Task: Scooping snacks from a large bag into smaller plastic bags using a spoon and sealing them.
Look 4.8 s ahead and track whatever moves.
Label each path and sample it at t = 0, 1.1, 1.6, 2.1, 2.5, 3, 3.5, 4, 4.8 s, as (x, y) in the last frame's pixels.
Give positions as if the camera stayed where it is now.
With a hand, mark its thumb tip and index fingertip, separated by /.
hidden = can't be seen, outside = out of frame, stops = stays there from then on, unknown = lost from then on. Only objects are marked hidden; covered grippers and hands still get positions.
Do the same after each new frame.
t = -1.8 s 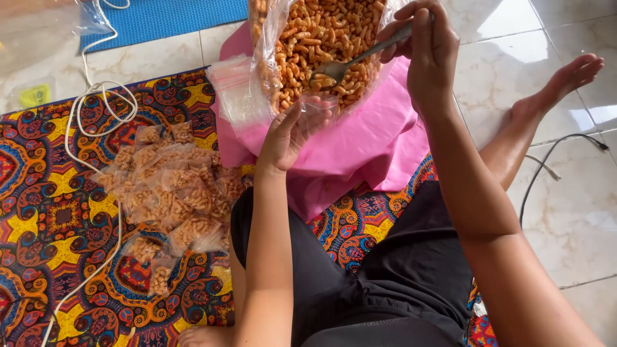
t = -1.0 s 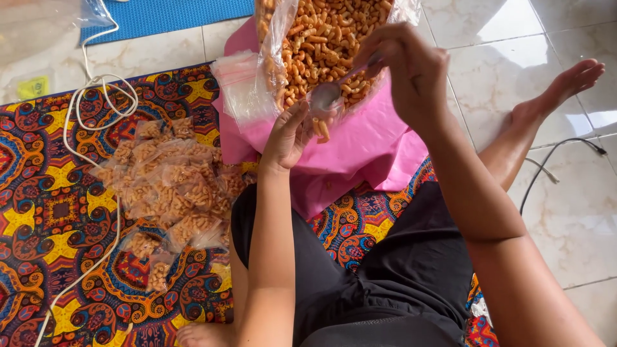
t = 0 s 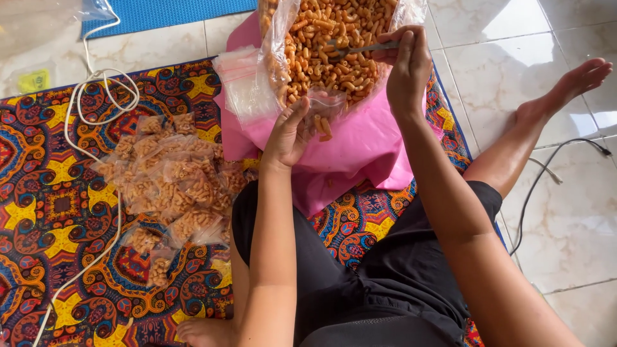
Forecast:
metal spoon: (364, 49) (355, 63) (353, 61) (352, 70) (351, 64) (335, 91) (376, 39) (353, 37) (368, 52)
right hand: (407, 33)/(394, 38) (385, 18)/(369, 22) (382, 20)/(365, 23) (385, 17)/(368, 19) (381, 20)/(361, 22) (349, 46)/(338, 52) (436, 0)/(416, 9) (388, 22)/(380, 27) (428, 0)/(402, 11)

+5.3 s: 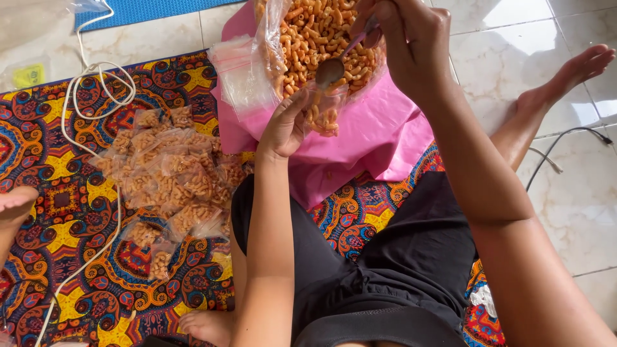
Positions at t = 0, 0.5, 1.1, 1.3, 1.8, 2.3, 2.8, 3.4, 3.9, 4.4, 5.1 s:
metal spoon: (350, 48) (357, 41) (352, 65) (353, 60) (356, 34) (363, 33) (358, 51) (344, 69) (347, 68) (368, 38) (338, 41)
left hand: (302, 94)/(317, 82) (305, 95)/(322, 85) (306, 95)/(319, 83) (305, 94)/(320, 89) (303, 93)/(325, 87) (302, 92)/(324, 83) (304, 95)/(322, 97) (305, 94)/(318, 91) (302, 93)/(314, 91) (301, 96)/(320, 88) (303, 95)/(321, 86)
right hand: (378, 3)/(363, 10) outside/(387, 1) (381, 13)/(363, 21) (381, 11)/(365, 17) (392, 14)/(382, 19) (423, 8)/(406, 13) (405, 10)/(386, 12) (379, 36)/(362, 40) (384, 30)/(370, 35) outside (373, 26)/(366, 30)

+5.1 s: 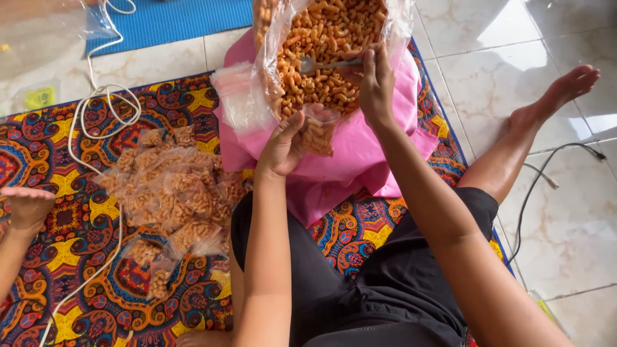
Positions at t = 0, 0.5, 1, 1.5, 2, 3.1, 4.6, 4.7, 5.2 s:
metal spoon: (334, 65) (356, 60) (346, 84) (333, 113) (332, 110) (346, 92) (319, 58) (323, 58) (350, 57)
right hand: (367, 51)/(360, 55) (407, 37)/(392, 40) (389, 61)/(375, 62) (360, 91)/(349, 93) (356, 90)/(342, 94) (403, 57)/(388, 59) (353, 39)/(343, 43) (360, 42)/(350, 46) (406, 38)/(394, 41)

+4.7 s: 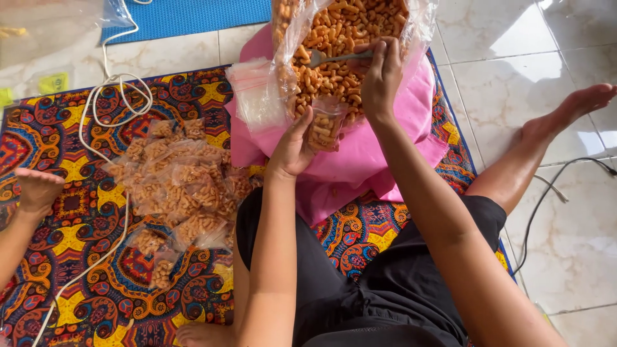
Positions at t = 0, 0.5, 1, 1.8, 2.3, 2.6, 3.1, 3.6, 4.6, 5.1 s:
metal spoon: (339, 58) (368, 57) (362, 82) (361, 84) (351, 81) (355, 78) (378, 79) (367, 87) (368, 88) (357, 97)
left hand: (308, 110)/(333, 111) (306, 110)/(331, 107) (307, 110)/(334, 110) (313, 118)/(330, 108) (312, 118)/(334, 114) (313, 117)/(334, 110) (308, 115)/(335, 109) (310, 114)/(335, 108) (315, 119)/(323, 125) (314, 119)/(332, 118)
right hand: (379, 43)/(368, 47) (426, 41)/(414, 43) (412, 57)/(395, 56) (394, 66)/(386, 70) (387, 68)/(376, 69) (395, 66)/(385, 67) (444, 52)/(424, 53) (417, 75)/(400, 71) (426, 64)/(412, 69) (396, 88)/(382, 93)

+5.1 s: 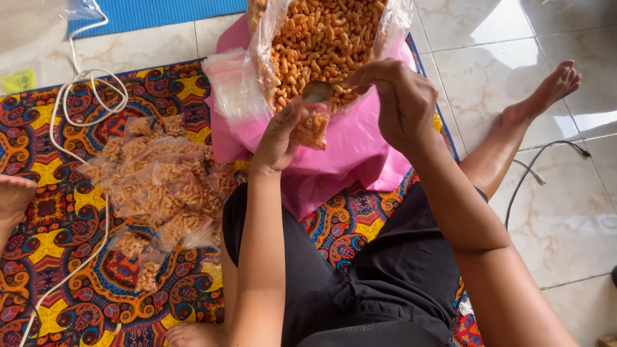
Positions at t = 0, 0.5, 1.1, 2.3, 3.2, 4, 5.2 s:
metal spoon: (337, 85) (356, 80) (364, 106) (373, 132) (407, 200) (413, 220) (348, 197)
small clear zip bag: (311, 125) (316, 123) (322, 125) (325, 148) (171, 189) hidden hidden
small clear zip bag: hidden hidden hidden hidden hidden (219, 80) (328, 158)
left hand: (296, 110)/(315, 108) (300, 104)/(314, 92) (314, 107)/(322, 96) (337, 134)/(330, 129) (159, 189)/(157, 185) (212, 79)/(205, 83) (330, 186)/(326, 191)
right hand: (377, 75)/(363, 80) (424, 43)/(410, 52) (327, 116)/(331, 94) (344, 135)/(348, 135) (378, 160)/(369, 159) (396, 171)/(384, 176) (331, 189)/(328, 192)

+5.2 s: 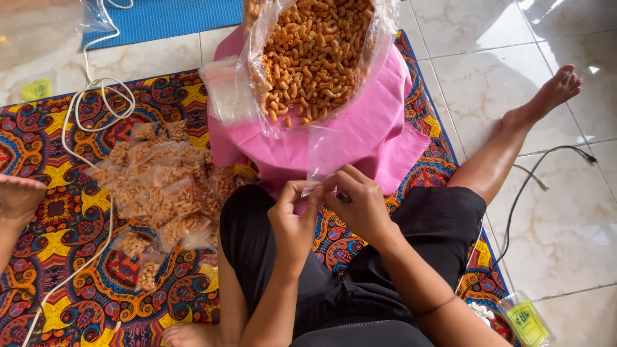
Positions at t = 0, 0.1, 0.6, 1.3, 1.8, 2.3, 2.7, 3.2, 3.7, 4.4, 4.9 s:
metal spoon: (342, 197) (344, 197) (364, 200) (393, 204) hidden hidden hidden hidden hidden hidden hidden
small clear zip bag: (323, 159) (329, 163) (306, 172) (322, 178) (315, 191) (324, 187) (323, 191) (325, 161) (328, 136) (305, 120) (302, 115)
left hand: (324, 186)/(321, 191) (321, 183)/(323, 187) (317, 181)/(315, 191) (313, 191)/(311, 211) (311, 185)/(292, 178) (307, 173)/(307, 177) (315, 166)/(335, 163) (303, 140)/(313, 138) (328, 131)/(339, 127) (293, 110)/(313, 107) (289, 110)/(300, 106)
right hand: (326, 190)/(322, 192) (324, 192)/(325, 190) (321, 193)/(318, 181) (340, 197)/(326, 201) (346, 196)/(333, 202) (333, 190)/(346, 184) (332, 204)/(335, 178) (350, 172)/(354, 149) (356, 133)/(346, 129) (345, 13)/(338, 4) (322, 71)/(312, 62)

